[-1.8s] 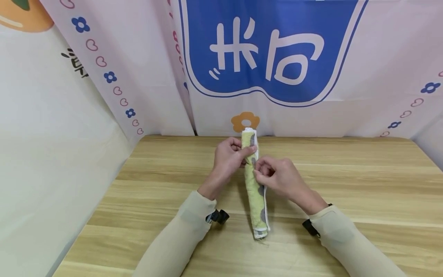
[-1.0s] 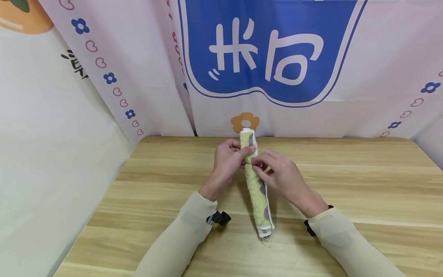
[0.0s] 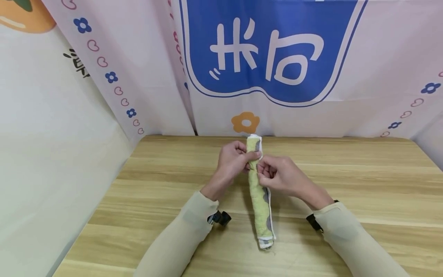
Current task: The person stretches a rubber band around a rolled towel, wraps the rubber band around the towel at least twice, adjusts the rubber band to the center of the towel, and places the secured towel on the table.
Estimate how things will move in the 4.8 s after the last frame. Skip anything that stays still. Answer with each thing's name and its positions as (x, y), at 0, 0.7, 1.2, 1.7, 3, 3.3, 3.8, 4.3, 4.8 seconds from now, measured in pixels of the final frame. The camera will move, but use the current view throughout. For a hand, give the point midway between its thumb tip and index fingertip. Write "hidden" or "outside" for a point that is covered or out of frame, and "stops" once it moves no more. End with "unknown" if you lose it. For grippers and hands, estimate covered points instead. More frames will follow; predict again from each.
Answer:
rolled yellow and gray towel: (260, 191) (257, 190) (258, 181) (262, 183) (257, 173) (259, 175) (262, 180) stops
thin rubber band: (255, 169) (254, 171) (249, 164) (253, 167) (252, 157) (254, 158) (258, 163) stops
left hand: (248, 153) (245, 152) (239, 147) (244, 148) (244, 145) (246, 147) (249, 151) stops
right hand: (255, 177) (252, 176) (247, 166) (253, 167) (250, 160) (250, 162) (255, 167) (259, 172) (260, 169)

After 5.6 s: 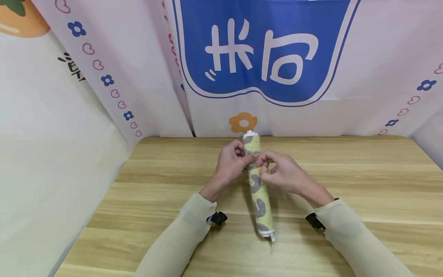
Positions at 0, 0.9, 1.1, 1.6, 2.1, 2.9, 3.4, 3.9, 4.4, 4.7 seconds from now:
rolled yellow and gray towel: (258, 185) (256, 183) (256, 184) (257, 184) (255, 179) (256, 179) (257, 169) stops
thin rubber band: (256, 168) (253, 169) (253, 170) (254, 169) (251, 167) (252, 167) (253, 159) (253, 157) (249, 159) (250, 162)
left hand: (245, 155) (243, 154) (244, 155) (245, 154) (242, 150) (243, 150) (243, 143) (247, 143) (243, 144) (243, 147)
right hand: (255, 171) (250, 171) (251, 173) (252, 172) (247, 169) (250, 169) (249, 162) (250, 156) (245, 161) (246, 164)

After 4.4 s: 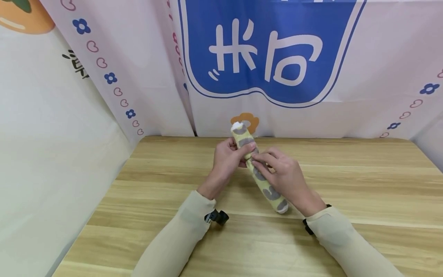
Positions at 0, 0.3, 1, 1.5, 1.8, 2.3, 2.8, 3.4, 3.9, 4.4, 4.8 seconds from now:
rolled yellow and gray towel: (258, 168) (258, 171) (258, 177) (255, 175) (257, 179) (255, 182) (251, 178) (258, 166) (254, 165) (253, 169) (254, 172)
thin rubber band: (251, 159) (252, 162) (253, 167) (250, 163) (252, 168) (252, 171) (249, 169) (261, 153) (253, 154) (251, 156) (255, 161)
left hand: (245, 144) (246, 147) (247, 151) (243, 149) (246, 152) (246, 153) (242, 150) (249, 145) (248, 144) (246, 146) (252, 150)
right hand: (247, 161) (248, 164) (253, 170) (247, 166) (250, 170) (252, 177) (250, 181) (259, 161) (250, 159) (248, 161) (255, 165)

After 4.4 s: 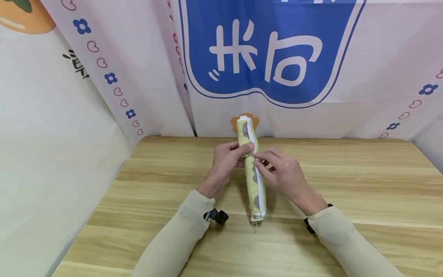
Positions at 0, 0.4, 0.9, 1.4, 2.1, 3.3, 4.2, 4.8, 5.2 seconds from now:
thin rubber band: (251, 156) (255, 161) (256, 163) (252, 162) (252, 156) (251, 163) (253, 167) (251, 169) (255, 169)
right hand: (249, 161) (255, 165) (256, 170) (253, 172) (249, 162) (250, 164) (251, 170) (251, 178) (255, 174)

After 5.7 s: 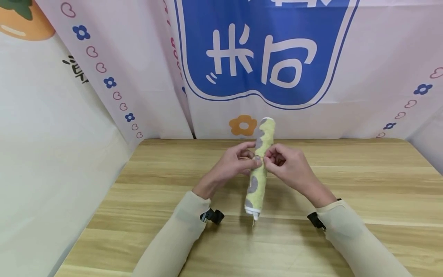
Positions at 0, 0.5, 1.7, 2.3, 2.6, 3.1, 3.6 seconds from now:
rolled yellow and gray towel: (260, 166) (258, 158) (262, 160) (260, 168) (259, 174) stops
thin rubber band: (261, 158) (257, 152) (261, 161) (261, 168) (260, 174) stops
left hand: (255, 153) (250, 147) (232, 151) (231, 166) (229, 173) stops
right hand: (260, 159) (255, 153) (267, 163) (271, 171) (272, 174) stops

